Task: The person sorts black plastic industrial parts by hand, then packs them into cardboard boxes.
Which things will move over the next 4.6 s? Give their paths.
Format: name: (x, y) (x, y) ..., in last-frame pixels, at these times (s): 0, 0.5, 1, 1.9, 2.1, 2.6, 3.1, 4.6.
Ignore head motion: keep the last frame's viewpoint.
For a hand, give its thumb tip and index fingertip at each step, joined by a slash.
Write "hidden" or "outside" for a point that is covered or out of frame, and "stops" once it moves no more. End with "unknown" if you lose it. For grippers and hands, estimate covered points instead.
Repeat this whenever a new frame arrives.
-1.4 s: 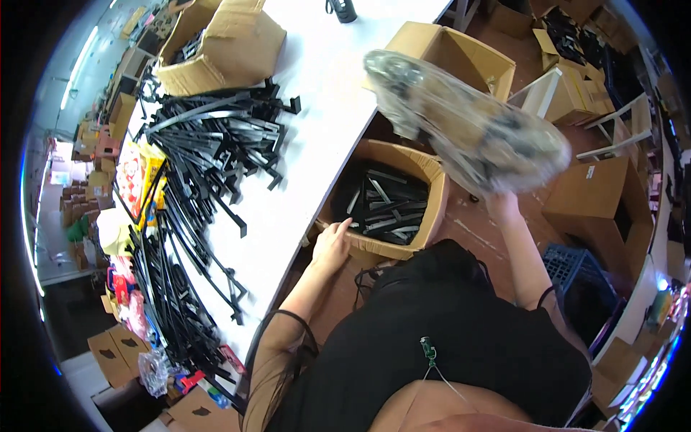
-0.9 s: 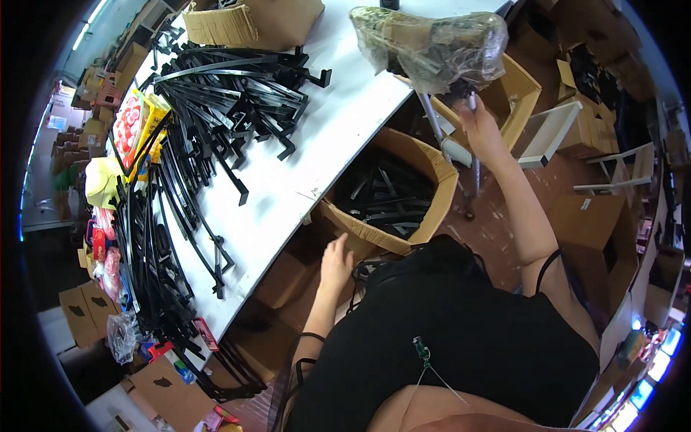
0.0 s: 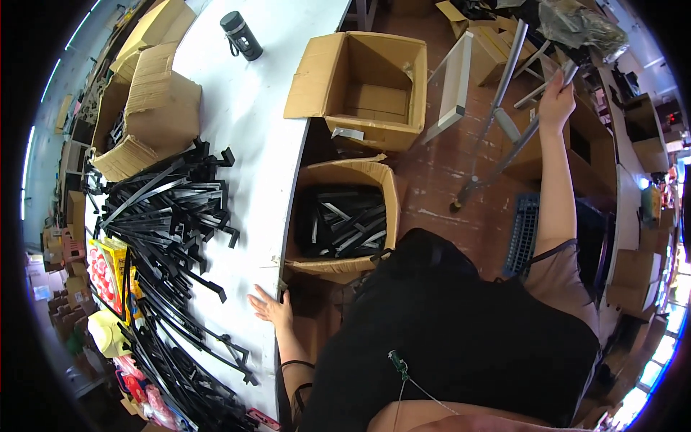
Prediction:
metal stool with plastic-wrapped seat: (574, 35) (469, 74) (462, 79) stops
open cardboard box of black plastic parts: (341, 218) (341, 218) (341, 218) (353, 215) (346, 216) (328, 219) (334, 211) (298, 207)
right hand: (554, 72)/(550, 76) (485, 121)/(490, 114) (412, 186)/(420, 191) (414, 200)/(401, 185) (391, 189)/(373, 176) (338, 162)/(336, 152) (365, 198)/(367, 172) (226, 151)/(208, 138)

